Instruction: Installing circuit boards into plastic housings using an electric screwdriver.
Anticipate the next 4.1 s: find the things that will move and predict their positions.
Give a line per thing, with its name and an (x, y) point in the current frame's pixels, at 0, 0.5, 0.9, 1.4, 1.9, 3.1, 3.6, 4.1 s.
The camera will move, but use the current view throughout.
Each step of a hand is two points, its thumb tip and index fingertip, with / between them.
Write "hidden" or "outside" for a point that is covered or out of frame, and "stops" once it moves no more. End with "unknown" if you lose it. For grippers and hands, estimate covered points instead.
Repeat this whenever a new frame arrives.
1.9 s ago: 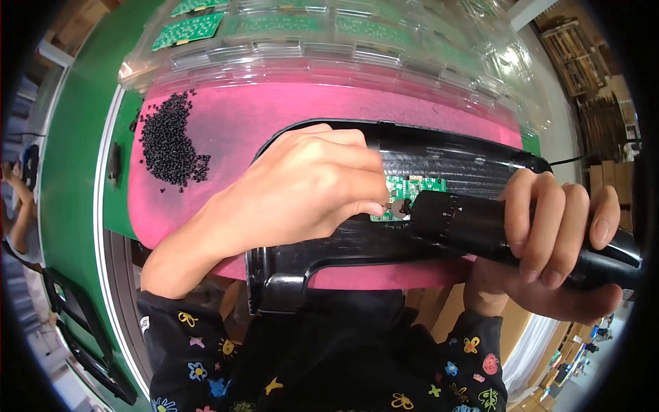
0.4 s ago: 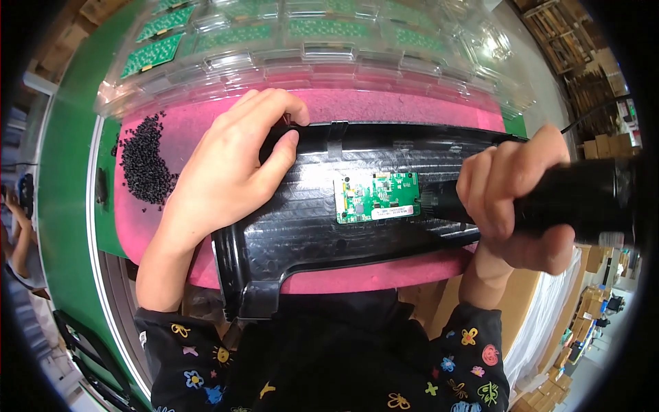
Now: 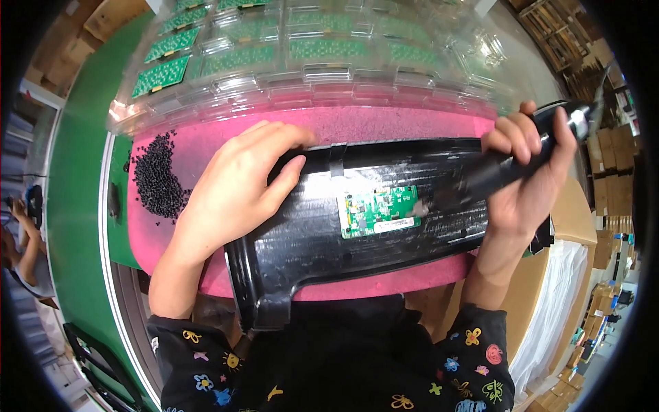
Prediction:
black electric screwdriver: (510, 160) (493, 128) stops
black plastic housing with circuit board: (379, 211) (417, 224) (429, 223) (476, 233) (438, 239) (49, 266) (72, 330) (83, 344)
left hand: (297, 162)/(303, 141) (319, 177)/(313, 161) (309, 169)/(304, 156) (336, 191)/(331, 174) (335, 180)/(331, 160) (84, 306)/(72, 287) (107, 324)/(97, 326) (123, 320)/(109, 328)

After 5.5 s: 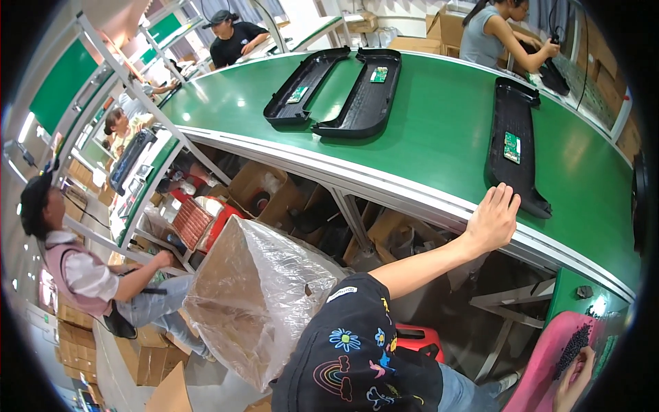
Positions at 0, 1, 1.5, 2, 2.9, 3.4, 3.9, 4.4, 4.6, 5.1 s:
white foam packing sheet: hidden hidden hidden hidden hidden hidden hidden outside (262, 343) (251, 306)

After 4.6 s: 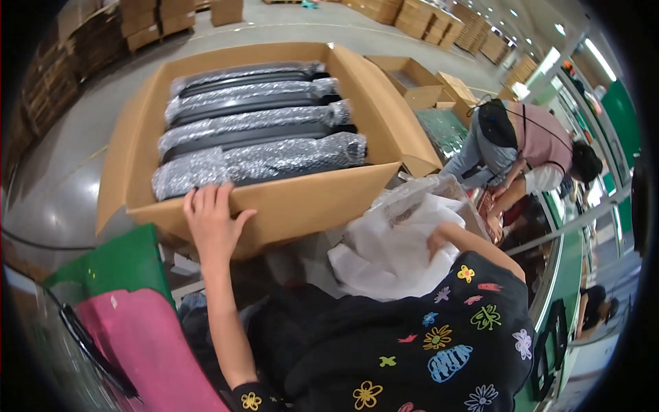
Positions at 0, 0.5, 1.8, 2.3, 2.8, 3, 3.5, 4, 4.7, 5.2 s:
black plastic housing: (252, 137) (252, 137) (243, 131) (198, 179) (121, 299) (164, 376) (183, 409) (184, 403) stops
white foam packing sheet: (396, 247) (420, 246) (354, 244) hidden hidden hidden hidden hidden hidden hidden
left hand: (250, 210)/(229, 186) (239, 213)/(219, 193) (258, 201)/(242, 181) (281, 189)/(253, 163) (205, 400)/(153, 370) outside outside outside unknown
right hand: (425, 258)/(416, 236) (401, 264)/(402, 242) (242, 142)/(262, 129) unknown

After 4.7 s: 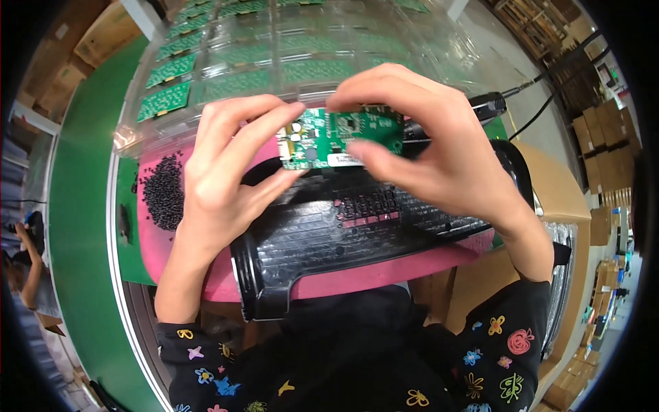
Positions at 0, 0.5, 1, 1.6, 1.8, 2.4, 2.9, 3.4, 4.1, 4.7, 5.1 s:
black electric screwdriver: (468, 112) (468, 112) (468, 112) (468, 112) (468, 112) (443, 90) (466, 101) (468, 154) (466, 171) (446, 168) (481, 172)
green circuit board: (341, 137) (384, 179) (371, 210) (370, 212) (363, 212) stops
left hand: (286, 167)/(298, 109) (340, 219)/(346, 148) (328, 242)/(342, 197) (340, 239)/(351, 192) (289, 171)/(285, 160) (204, 221)/(207, 208) (236, 181)/(236, 169) (324, 189)/(326, 179) (342, 211)/(335, 193) (340, 216)/(337, 191) (318, 184)/(322, 177)
right hand: (365, 148)/(343, 105) (418, 219)/(432, 151) (405, 228)/(401, 186) (413, 232)/(406, 177) (461, 169)/(476, 124) (469, 77)/(486, 50) (521, 69)/(475, 35) (555, 136)/(512, 79) (569, 184)/(542, 119) (537, 209)/(504, 121) (563, 206)/(529, 138)

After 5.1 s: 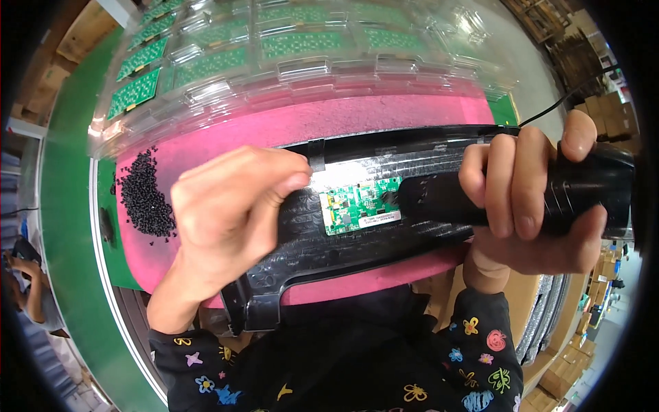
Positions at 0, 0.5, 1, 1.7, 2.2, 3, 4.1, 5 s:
black electric screwdriver: (520, 194) (507, 148) (493, 138) (449, 260) (418, 213) (398, 151) (513, 220) (520, 197)
left hand: (297, 181)/(301, 173) (321, 223)/(320, 211) (317, 226)/(314, 221) (324, 225)/(330, 212) (309, 185)/(313, 177) (305, 193)/(300, 181) (310, 185)/(301, 179) (314, 199)/(310, 186)
right hand: (601, 239)/(574, 143) (539, 140)/(505, 96) (497, 127)/(466, 97) (577, 328)/(582, 213) (483, 252)/(441, 123) (400, 146)/(370, 97) (561, 235)/(531, 160) (524, 221)/(489, 155)

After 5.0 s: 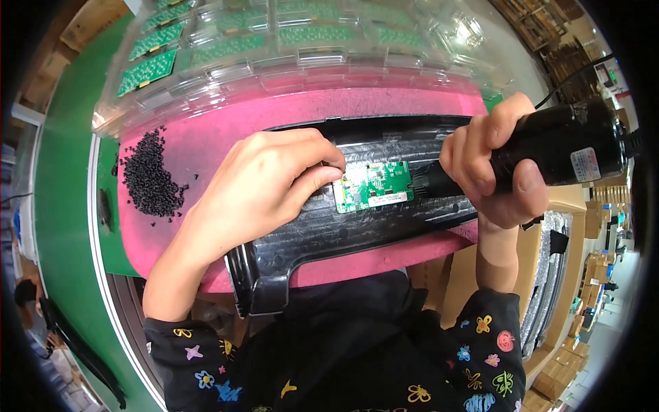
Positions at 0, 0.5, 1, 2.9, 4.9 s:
black electric screwdriver: (525, 152) (503, 205) (498, 190) hidden (443, 81)
black plastic housing: (374, 194) (374, 194) (374, 194) (357, 139) hidden
left hand: (329, 176)/(327, 163) (342, 193)/(342, 179) (330, 170)/(331, 153) (356, 110)/(348, 86) unknown
right hand: (531, 172)/(495, 127) (607, 278)/(602, 179) (563, 224)/(506, 148) unknown

